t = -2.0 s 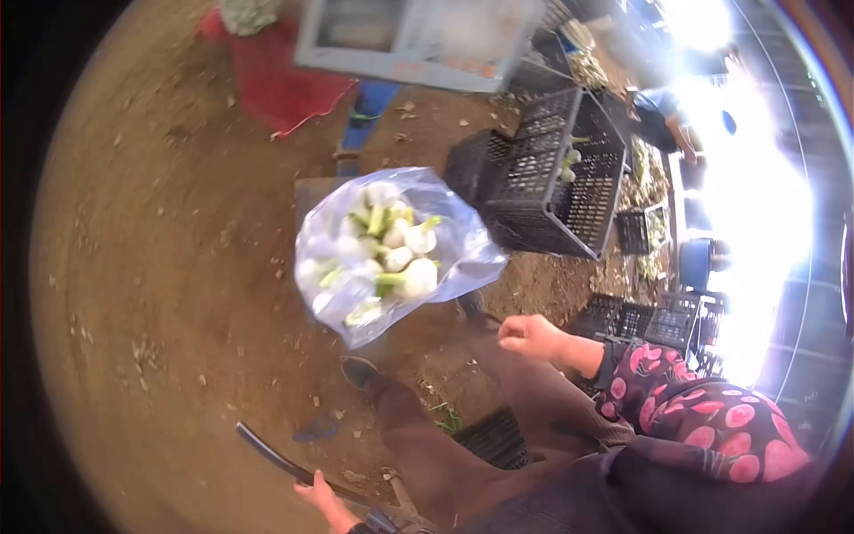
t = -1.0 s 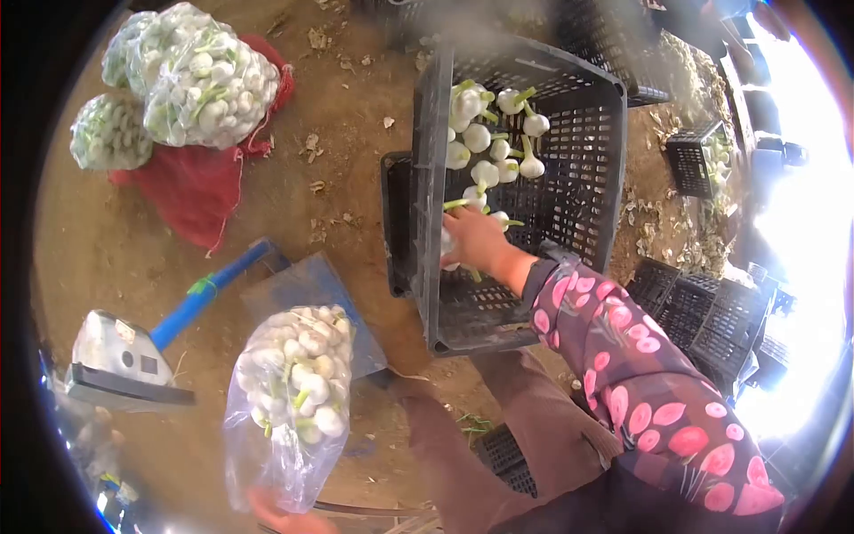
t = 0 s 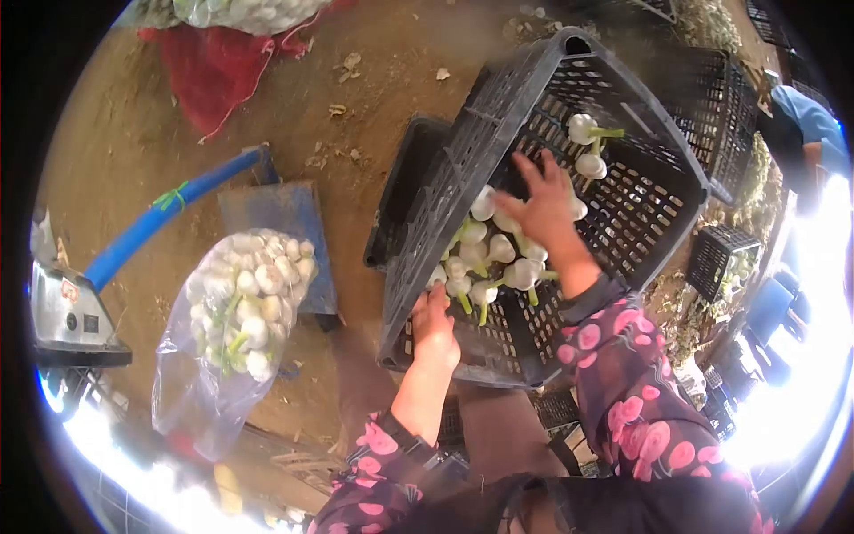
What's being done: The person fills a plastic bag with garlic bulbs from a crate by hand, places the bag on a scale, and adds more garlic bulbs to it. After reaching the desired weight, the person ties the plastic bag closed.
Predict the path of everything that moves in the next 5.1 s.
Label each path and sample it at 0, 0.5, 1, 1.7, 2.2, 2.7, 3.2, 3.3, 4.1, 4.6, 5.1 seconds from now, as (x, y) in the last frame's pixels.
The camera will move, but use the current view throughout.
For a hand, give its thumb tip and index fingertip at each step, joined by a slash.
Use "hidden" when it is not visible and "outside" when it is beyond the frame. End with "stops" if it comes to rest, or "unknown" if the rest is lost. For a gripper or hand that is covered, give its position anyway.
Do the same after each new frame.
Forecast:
large handful of garlic bulbs: (491, 251) (476, 256) (468, 269) (403, 408) (146, 439) (185, 359) (187, 364) (187, 364) hidden hidden hidden
small handful of garlic bulbs: hidden hidden hidden hidden hidden hidden hidden hidden (486, 282) (466, 269) (472, 285)
left hand: (440, 281)/(430, 280) (424, 269)/(410, 265) (427, 260)/(416, 254) (475, 406)/(433, 360) (160, 432)/(162, 410) (185, 372)/(189, 347) (170, 401)/(163, 390) (170, 406)/(164, 393) (453, 315)/(437, 288) (454, 286)/(448, 277) (322, 408)/(315, 394)
right hand: (496, 205)/(518, 158) (461, 229)/(468, 213) (443, 247)/(432, 233) (489, 425)/(494, 312) (154, 432)/(161, 389) (189, 353)/(217, 321) (217, 379)/(191, 343) (225, 386)/(194, 349) (491, 281)/(524, 257) (452, 285)/(471, 254) (472, 298)/(464, 266)

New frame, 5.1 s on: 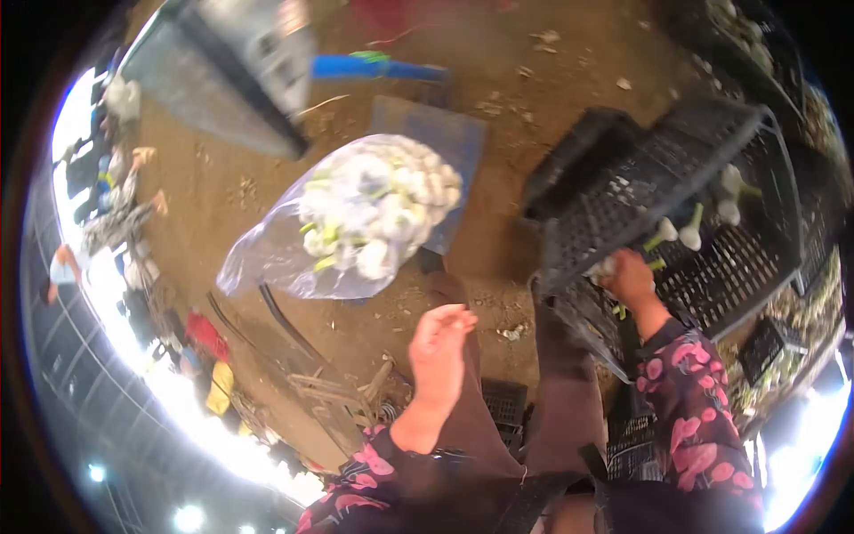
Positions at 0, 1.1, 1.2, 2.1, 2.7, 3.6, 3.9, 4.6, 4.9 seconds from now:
small handful of garlic bulbs: (607, 271) (329, 233) (329, 233) hidden hidden hidden hidden hidden hidden
small handful of garlic bulbs: (679, 234) (679, 234) (679, 234) (678, 230) (590, 324) hidden hidden hidden hidden
left hand: (461, 325)/(460, 308) (329, 337)/(333, 327) (325, 326)/(324, 306) (359, 325)/(359, 311) (353, 357)/(346, 340) (350, 357)/(343, 338) (343, 342)/(339, 323) (353, 351)/(344, 338) (364, 361)/(357, 345)
right hand: (605, 282)/(609, 251) (342, 300)/(328, 259) (399, 302)/(393, 282) (656, 230)/(682, 218) (579, 333)/(604, 291) (619, 265)/(629, 258) (600, 291)/(643, 270) (612, 288)/(636, 281) (613, 290)/(632, 279)

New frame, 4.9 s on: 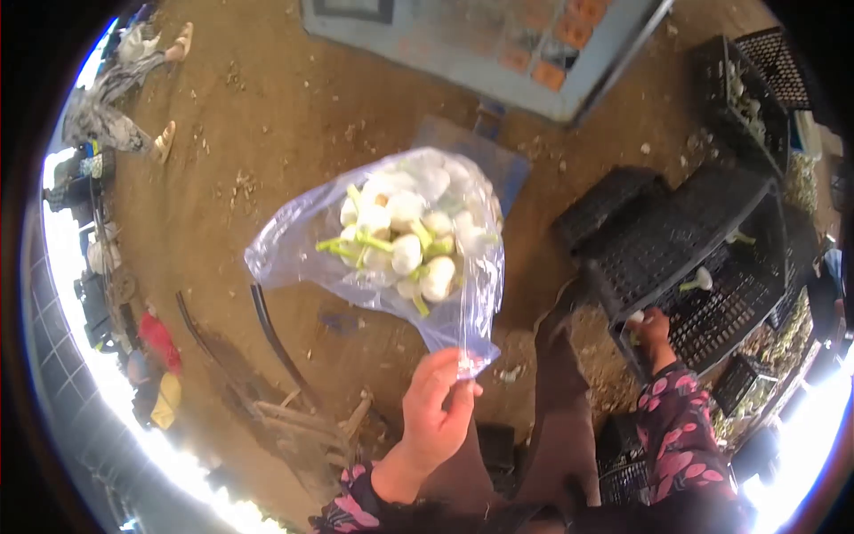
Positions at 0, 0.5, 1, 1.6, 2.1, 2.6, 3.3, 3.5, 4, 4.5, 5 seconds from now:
clear plastic bag of garlic: (404, 235) (411, 234) (411, 234) (411, 234) (411, 234) (399, 234) (420, 231) (426, 232) (424, 237) (423, 226) (423, 226)
pair of garlic bulbs: (638, 320) (689, 326) (334, 298) (359, 247) hidden hidden hidden hidden hidden hidden hidden
garlic bulb with green stem: (703, 279) (703, 279) (703, 279) (703, 279) (696, 277) (718, 259) (377, 252) hidden hidden hidden hidden
garlic bulb with green stem: (734, 236) (734, 236) (734, 236) (734, 236) (734, 236) (727, 241) (366, 223) (385, 221) hidden hidden hidden
left hand: (466, 382)/(471, 362) (384, 406)/(362, 378) (286, 333)/(262, 295) (282, 296)/(277, 259) (301, 315)/(290, 296) (282, 296)/(264, 281) (278, 289)/(269, 266) (274, 290)/(267, 264) (251, 300)/(233, 269) (385, 448)/(396, 448) (605, 507)/(602, 501)
right hand: (628, 326)/(643, 317) (685, 324)/(698, 318) (337, 333)/(351, 277) (359, 273)/(374, 217) (696, 260)/(711, 269) (725, 244)/(724, 234) (361, 233)/(378, 208) (389, 240)/(408, 200) (445, 343)/(446, 308) (507, 441)/(505, 428) (666, 441)/(666, 431)

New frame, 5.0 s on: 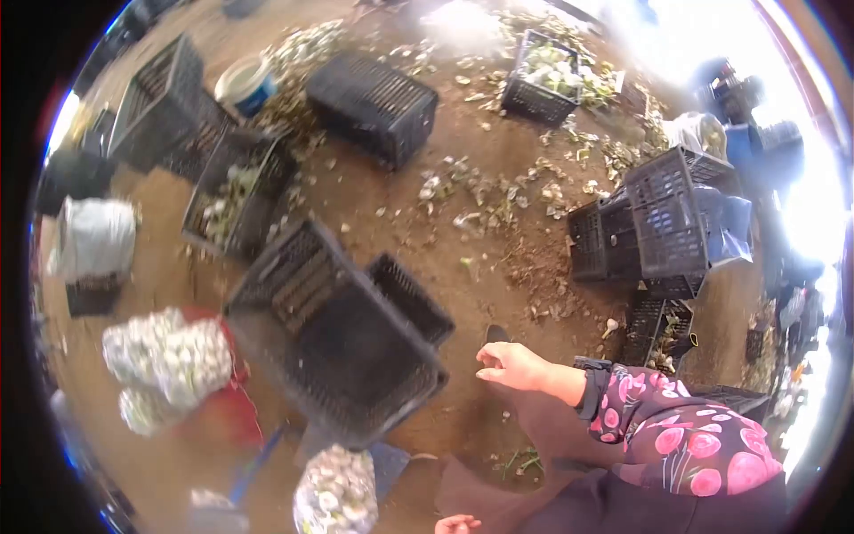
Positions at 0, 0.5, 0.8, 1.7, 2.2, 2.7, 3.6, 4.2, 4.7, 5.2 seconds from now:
bunch of three garlic bulbs: hidden hidden hidden (549, 60) (520, 53) (526, 42) (528, 49) (536, 53) (528, 43) (517, 69)
left hand: (467, 513)/(470, 507) (523, 261)/(509, 252) (553, 128)/(539, 129) (532, 51)/(519, 60) (535, 56)/(535, 56) (538, 42)/(532, 56) (543, 51)/(534, 57) (542, 51)/(544, 55) (532, 41)/(536, 45) unknown
right hand: (481, 378)/(482, 362) (549, 202)/(554, 189) (535, 130)/(546, 128) (543, 61)/(548, 61) (534, 79)/(525, 76) (535, 73)/(528, 67) (548, 64)/(543, 57) (544, 84)/(547, 85) (569, 61)/(568, 58) (544, 49)/(554, 56)

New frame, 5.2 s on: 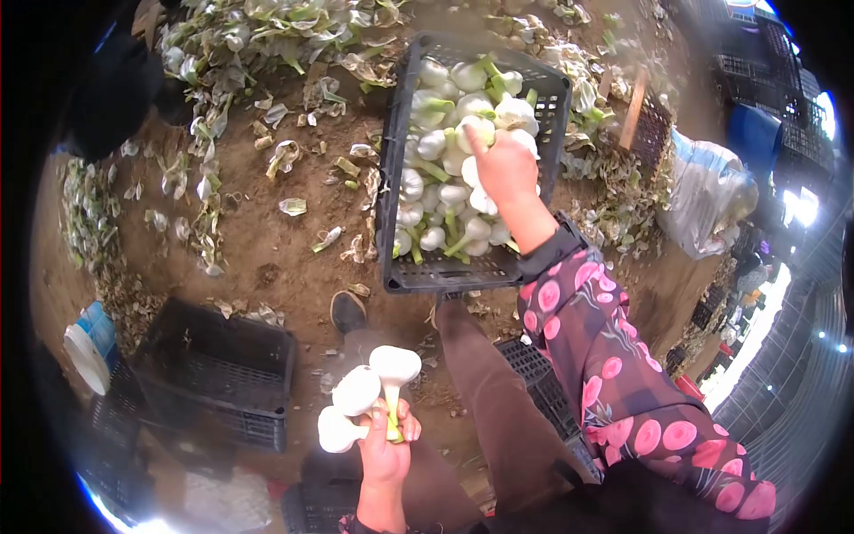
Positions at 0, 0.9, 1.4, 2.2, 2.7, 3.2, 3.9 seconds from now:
bunch of three garlic bulbs: (389, 479) outside outside outside outside outside outside
bunch of garlic bulbs: (488, 158) (383, 488) outside outside outside outside outside
right hand: (470, 139)/(496, 151) (377, 503)/(384, 495) outside outside outside outside outside

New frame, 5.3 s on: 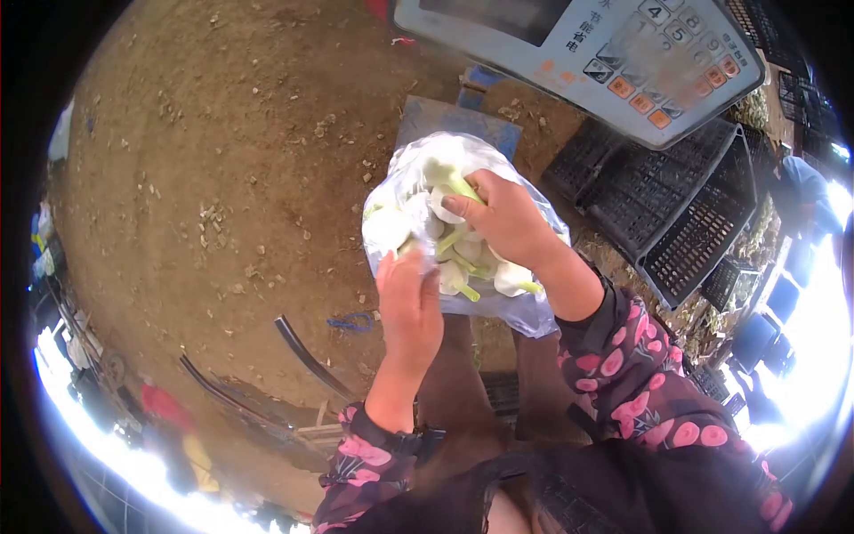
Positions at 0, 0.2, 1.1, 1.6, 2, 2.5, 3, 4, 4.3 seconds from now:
bunch of garlic bulbs: (451, 194) (450, 209) (453, 264) hidden hidden hidden hidden hidden hidden
few garlic bulbs: hidden hidden hidden hidden hidden hidden (753, 306) (750, 290) (760, 280)
left hand: (435, 278)/(422, 256) (389, 286)/(391, 271) (328, 342)/(324, 320) (416, 376)/(421, 353) (576, 377)/(572, 370) (712, 363)/(707, 363) (740, 312)/(734, 308) (693, 308)/(687, 311) (726, 326)/(725, 318)
right hand: (454, 208)/(475, 194) (479, 238)/(481, 216) (572, 297)/(575, 282) (608, 329)/(611, 313) (662, 339)/(664, 330) (715, 327)/(715, 325) (735, 304)/(736, 311) (747, 292)/(746, 287) (755, 284)/(748, 270)

